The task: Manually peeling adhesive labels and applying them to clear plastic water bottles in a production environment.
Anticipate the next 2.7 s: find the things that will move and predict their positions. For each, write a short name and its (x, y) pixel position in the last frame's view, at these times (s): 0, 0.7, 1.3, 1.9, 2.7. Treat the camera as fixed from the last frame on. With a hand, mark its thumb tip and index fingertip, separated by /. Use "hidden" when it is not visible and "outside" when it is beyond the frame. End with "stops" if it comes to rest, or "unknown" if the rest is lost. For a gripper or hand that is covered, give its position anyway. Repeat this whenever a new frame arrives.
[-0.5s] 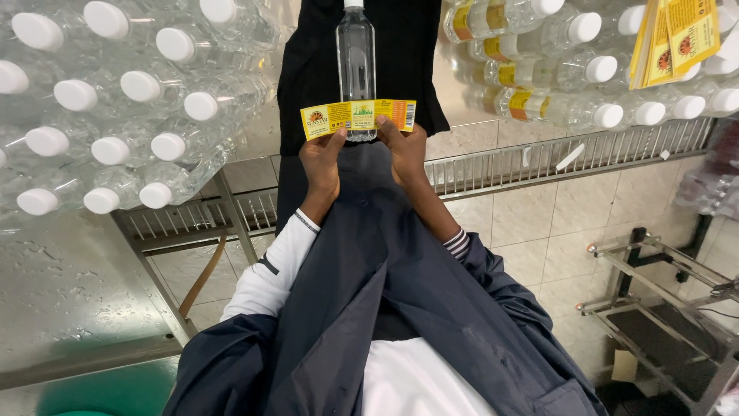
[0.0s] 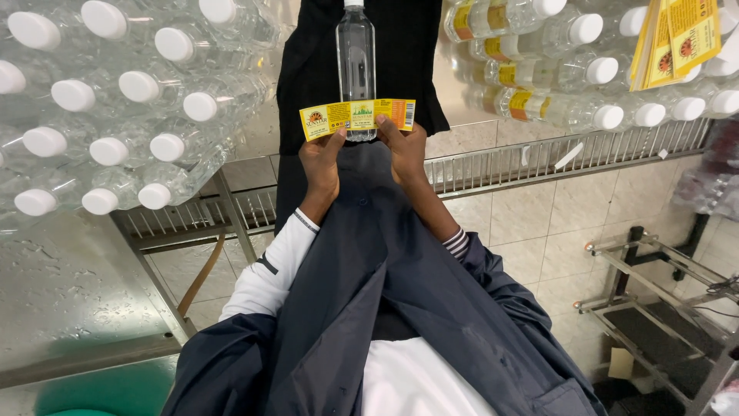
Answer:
clear plastic bottle with white cap: (357, 69) (357, 69) (357, 69) (374, 70) (376, 125)
yellow adhesive label: (359, 116) (357, 115) (350, 114) (351, 114) (364, 179)
left hand: (351, 129)/(337, 118) (350, 127)/(338, 121) (345, 129)/(338, 117) (325, 141)/(315, 132) (344, 104)/(365, 67)
right hand: (376, 113)/(380, 118) (418, 110)/(428, 101) (367, 80)/(354, 95) (358, 43)/(404, 15) (354, 110)/(403, 44)

